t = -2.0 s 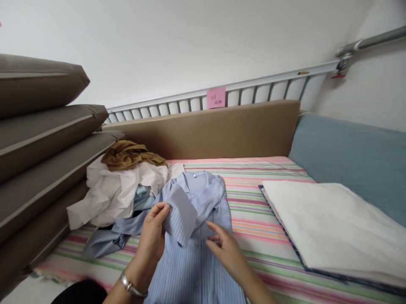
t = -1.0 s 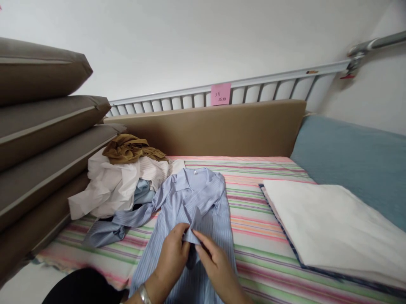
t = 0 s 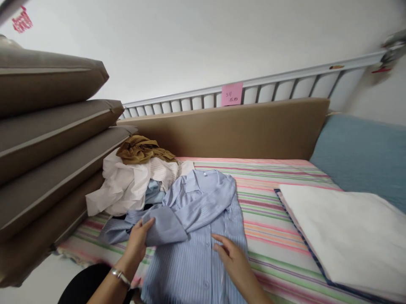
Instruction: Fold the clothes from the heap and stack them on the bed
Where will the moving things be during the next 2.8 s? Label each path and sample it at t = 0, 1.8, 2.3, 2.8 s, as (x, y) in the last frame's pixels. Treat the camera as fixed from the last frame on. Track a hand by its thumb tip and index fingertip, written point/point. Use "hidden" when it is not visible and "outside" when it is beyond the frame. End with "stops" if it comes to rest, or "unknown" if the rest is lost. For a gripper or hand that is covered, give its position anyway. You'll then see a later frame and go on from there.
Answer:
light blue striped shirt: (199, 233) (198, 219) (201, 220) (196, 227)
right hand: (217, 243)/(212, 234) (219, 202)/(218, 193) (236, 207)/(234, 197) (216, 222)/(219, 212)

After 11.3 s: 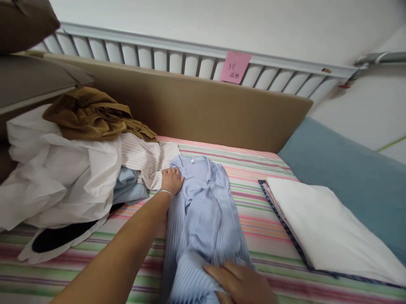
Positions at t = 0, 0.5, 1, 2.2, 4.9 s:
light blue striped shirt: (202, 228) (201, 253) (208, 263) (208, 266) (205, 244)
left hand: (183, 178)/(177, 169) (154, 245)/(156, 228) outside/(165, 292) outside (165, 274)/(168, 269)
right hand: (212, 290)/(203, 267) outside outside outside (248, 275)/(241, 279)

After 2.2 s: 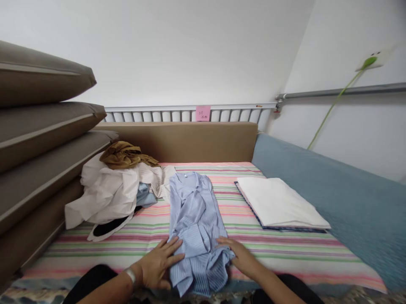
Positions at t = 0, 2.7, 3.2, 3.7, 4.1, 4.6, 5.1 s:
light blue striped shirt: (195, 226) (194, 218) (194, 217) (195, 216) (195, 216) (193, 216) (195, 230)
left hand: (166, 282)/(185, 255) (171, 231)/(173, 234) (173, 231)/(174, 230) (174, 231)/(175, 233) (175, 248)/(174, 229) (169, 249)/(180, 246) (168, 243)/(169, 242)
right hand: (232, 257)/(216, 246) (221, 232)/(220, 238) (219, 230)/(220, 238) unknown

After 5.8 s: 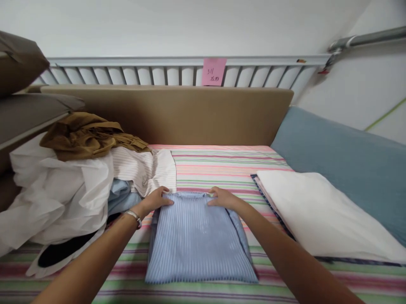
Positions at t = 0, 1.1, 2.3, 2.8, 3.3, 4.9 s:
light blue striped shirt: (198, 236) (200, 246) (197, 248) (199, 242) (197, 248) (200, 276)
left hand: (172, 201)/(170, 191) (153, 303)/(171, 276) (158, 245)/(158, 249) (166, 239)/(162, 241) (152, 243)/(151, 228) outside/(164, 297)
right hand: (209, 203)/(208, 196) (247, 290)/(229, 270) (240, 243)/(235, 244) (232, 227)/(230, 231) (243, 256)/(238, 238) (222, 302)/(214, 285)

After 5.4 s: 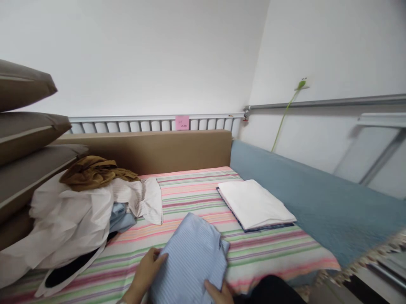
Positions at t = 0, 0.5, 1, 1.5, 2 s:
light blue striped shirt: (192, 260) (230, 241) (260, 178) (257, 197) (257, 199)
left hand: (165, 252)/(161, 253) (205, 247)/(205, 242) (239, 185)/(235, 181) (250, 214)/(244, 209) (254, 219)/(249, 214)
right hand: (206, 279)/(207, 275) (245, 247)/(234, 230) (261, 174)/(254, 171) (263, 197)/(256, 194) (265, 198)/(259, 195)

